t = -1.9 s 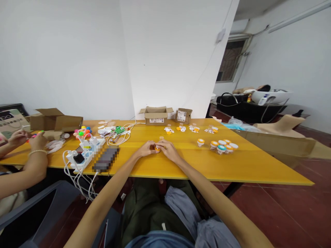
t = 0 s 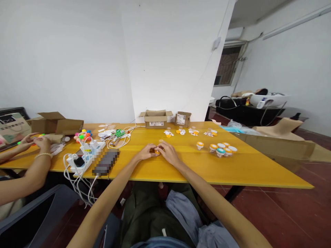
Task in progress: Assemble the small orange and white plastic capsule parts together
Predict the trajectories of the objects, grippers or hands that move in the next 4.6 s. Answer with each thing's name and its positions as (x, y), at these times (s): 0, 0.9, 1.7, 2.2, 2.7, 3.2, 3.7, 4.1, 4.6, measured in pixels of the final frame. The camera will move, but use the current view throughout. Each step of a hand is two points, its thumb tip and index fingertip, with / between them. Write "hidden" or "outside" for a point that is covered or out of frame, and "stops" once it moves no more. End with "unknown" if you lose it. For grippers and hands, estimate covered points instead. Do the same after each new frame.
orange and white plastic capsule toy: (156, 152) (156, 149) (155, 143) stops
left hand: (159, 155)/(158, 154) (159, 155)/(158, 152) (159, 146)/(158, 142) stops
right hand: (155, 148)/(155, 150) (158, 143)/(158, 148) (156, 144)/(157, 143) (156, 143)/(156, 145) (156, 140)/(155, 146) (157, 144)/(157, 144) stops

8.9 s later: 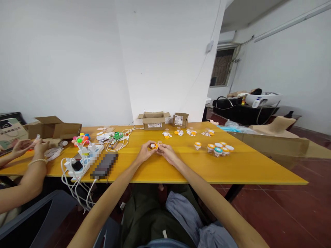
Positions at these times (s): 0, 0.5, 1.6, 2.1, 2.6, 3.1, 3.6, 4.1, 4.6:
right hand: (156, 145)/(157, 148) (161, 145)/(159, 140) (156, 146)/(155, 143) (155, 147)/(154, 146) (155, 147)/(154, 145) (155, 145)/(154, 147) (153, 148)/(154, 146) (154, 146)/(155, 149) (154, 146)/(157, 152)

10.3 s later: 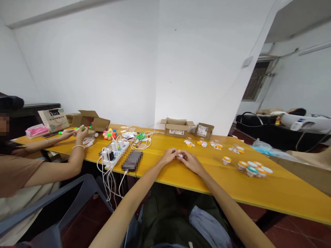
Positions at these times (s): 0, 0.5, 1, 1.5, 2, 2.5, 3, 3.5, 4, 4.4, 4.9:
left hand: (181, 150)/(178, 155) (182, 150)/(179, 156) (180, 149)/(178, 154) (180, 147)/(177, 154) (180, 146)/(178, 155) (180, 148)/(178, 154) (181, 148)/(177, 154) (181, 150)/(178, 153) (181, 149)/(178, 153) (180, 147)/(179, 151) (180, 150)/(179, 148)

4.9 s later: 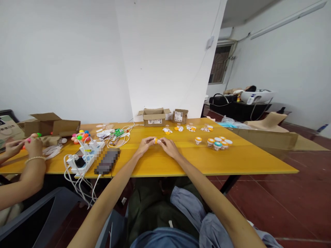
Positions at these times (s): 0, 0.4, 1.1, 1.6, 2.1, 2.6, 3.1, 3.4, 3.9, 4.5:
orange and white plastic capsule toy: (156, 141) (157, 140) (157, 143) (171, 139) (183, 140) (197, 141) stops
left hand: (157, 141)/(157, 139) (156, 139)/(155, 137) (160, 145)/(158, 141) (161, 146)/(157, 143) (160, 146)/(158, 146) stops
right hand: (157, 142)/(157, 143) (157, 142)/(157, 143) (157, 148)/(155, 140) (169, 142)/(167, 137) (185, 142)/(187, 140) (175, 137)/(176, 131) (161, 133)/(165, 127) (159, 133)/(163, 128) (158, 132)/(160, 130) (156, 135)/(156, 133)

